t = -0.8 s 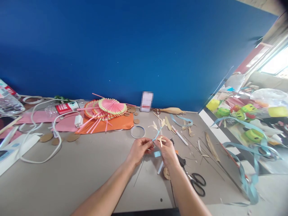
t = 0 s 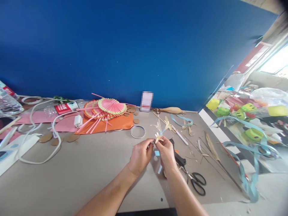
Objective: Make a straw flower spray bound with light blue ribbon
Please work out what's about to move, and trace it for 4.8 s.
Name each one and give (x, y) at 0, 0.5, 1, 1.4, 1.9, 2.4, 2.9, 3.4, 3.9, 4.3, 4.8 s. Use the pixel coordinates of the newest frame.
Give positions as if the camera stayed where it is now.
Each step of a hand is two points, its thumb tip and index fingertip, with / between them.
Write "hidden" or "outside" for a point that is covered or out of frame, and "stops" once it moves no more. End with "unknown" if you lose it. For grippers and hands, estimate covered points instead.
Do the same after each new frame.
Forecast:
straw flower spray with light blue ribbon: (160, 134) (159, 133) (156, 134) (159, 136) (159, 136) (158, 135) (157, 134) (155, 134) stops
left hand: (153, 145)/(157, 141) (152, 143)/(154, 143) (153, 141)/(153, 144) (154, 142)/(154, 146) (155, 146)/(156, 145) (152, 144)/(154, 143) (153, 141)/(155, 142) (151, 138)/(149, 144) (153, 139)/(151, 143) stops

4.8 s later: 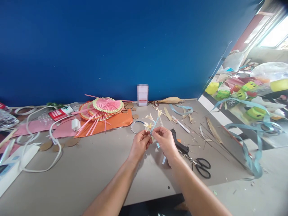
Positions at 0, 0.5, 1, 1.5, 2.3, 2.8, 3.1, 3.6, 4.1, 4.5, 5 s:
straw flower spray with light blue ribbon: (153, 127) (152, 127) (152, 127) (153, 128) (153, 120) (153, 101) (155, 94) (153, 94) (155, 94) (157, 93) (154, 93)
left hand: (152, 134)/(150, 136) (152, 136)/(149, 136) (151, 137)/(149, 138) (152, 142)/(151, 143) (152, 129)/(152, 129) (152, 110)/(152, 112) (154, 107)/(152, 108) (152, 105)/(151, 107) (154, 107)/(152, 108) stops
right hand: (153, 133)/(153, 133) (153, 133)/(153, 134) (153, 134)/(153, 135) (153, 138)/(154, 138) (153, 126)/(154, 129) (153, 108)/(154, 110) (153, 104)/(155, 106) (152, 103)/(154, 106) (156, 103)/(157, 106) (157, 102)/(159, 105) (155, 104)/(155, 107)

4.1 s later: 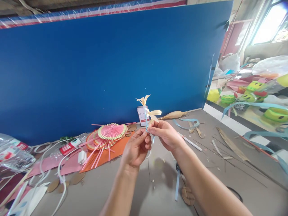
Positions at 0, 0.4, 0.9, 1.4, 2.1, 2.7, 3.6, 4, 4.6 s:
straw flower spray with light blue ribbon: (148, 119) (149, 118) (146, 117) (147, 118) (146, 119) (147, 119) (139, 120) (139, 119) (142, 120)
left hand: (148, 132)/(147, 132) (149, 132)/(149, 133) (149, 133)/(149, 133) (147, 132)/(146, 133) (147, 134)/(146, 137) (149, 131)/(147, 128) (138, 129)/(138, 128) (138, 129)/(137, 128) (142, 130)/(141, 129)
right hand: (149, 128)/(151, 131) (149, 128)/(152, 130) (149, 129)/(150, 131) (148, 129)/(151, 132) (149, 131)/(151, 132) (151, 129)/(151, 130) (145, 133)/(145, 135) (144, 134)/(145, 135) (146, 131)/(146, 133)

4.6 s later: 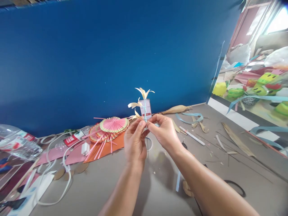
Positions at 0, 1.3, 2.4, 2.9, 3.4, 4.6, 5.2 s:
straw flower spray with light blue ribbon: (144, 112) (136, 112) (152, 110) (149, 109) (152, 111) (156, 130) (157, 131)
left hand: (144, 122)/(143, 121) (141, 123)/(141, 124) (148, 127)/(149, 122) (147, 124)/(148, 124) (150, 124)/(150, 130) (156, 142)/(158, 146) (154, 145)/(154, 150)
right hand: (148, 124)/(148, 125) (146, 127)/(144, 129) (150, 121)/(150, 124) (148, 120)/(151, 123) (152, 121)/(156, 124) (156, 139)/(160, 142) (156, 143)/(160, 145)

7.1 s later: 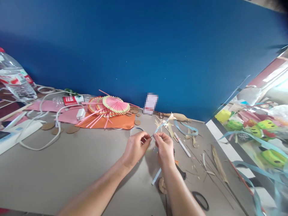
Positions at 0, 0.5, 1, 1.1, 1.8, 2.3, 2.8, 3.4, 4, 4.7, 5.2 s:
straw flower spray with light blue ribbon: (160, 127) (163, 126) (161, 128) (162, 128) (157, 128) (155, 127) (156, 127) (157, 127) (157, 127) stops

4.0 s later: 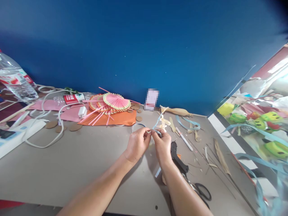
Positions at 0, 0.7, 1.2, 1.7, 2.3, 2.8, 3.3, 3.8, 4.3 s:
straw flower spray with light blue ribbon: (158, 122) (155, 122) (157, 121) (151, 119) (158, 120) (159, 121) (162, 123) (156, 122) (157, 122)
left hand: (150, 134)/(152, 133) (153, 132)/(151, 134) (154, 132)/(152, 133) (147, 127)/(146, 128) (150, 131)/(149, 132) (151, 133)/(149, 136) (152, 136)/(152, 137) (154, 134)/(151, 136) (154, 135)/(152, 137)
right hand: (153, 131)/(152, 133) (155, 131)/(156, 135) (158, 133)/(158, 132) (162, 134)/(162, 124) (154, 131)/(152, 127) (154, 131)/(155, 134) (157, 129)/(158, 133) stops

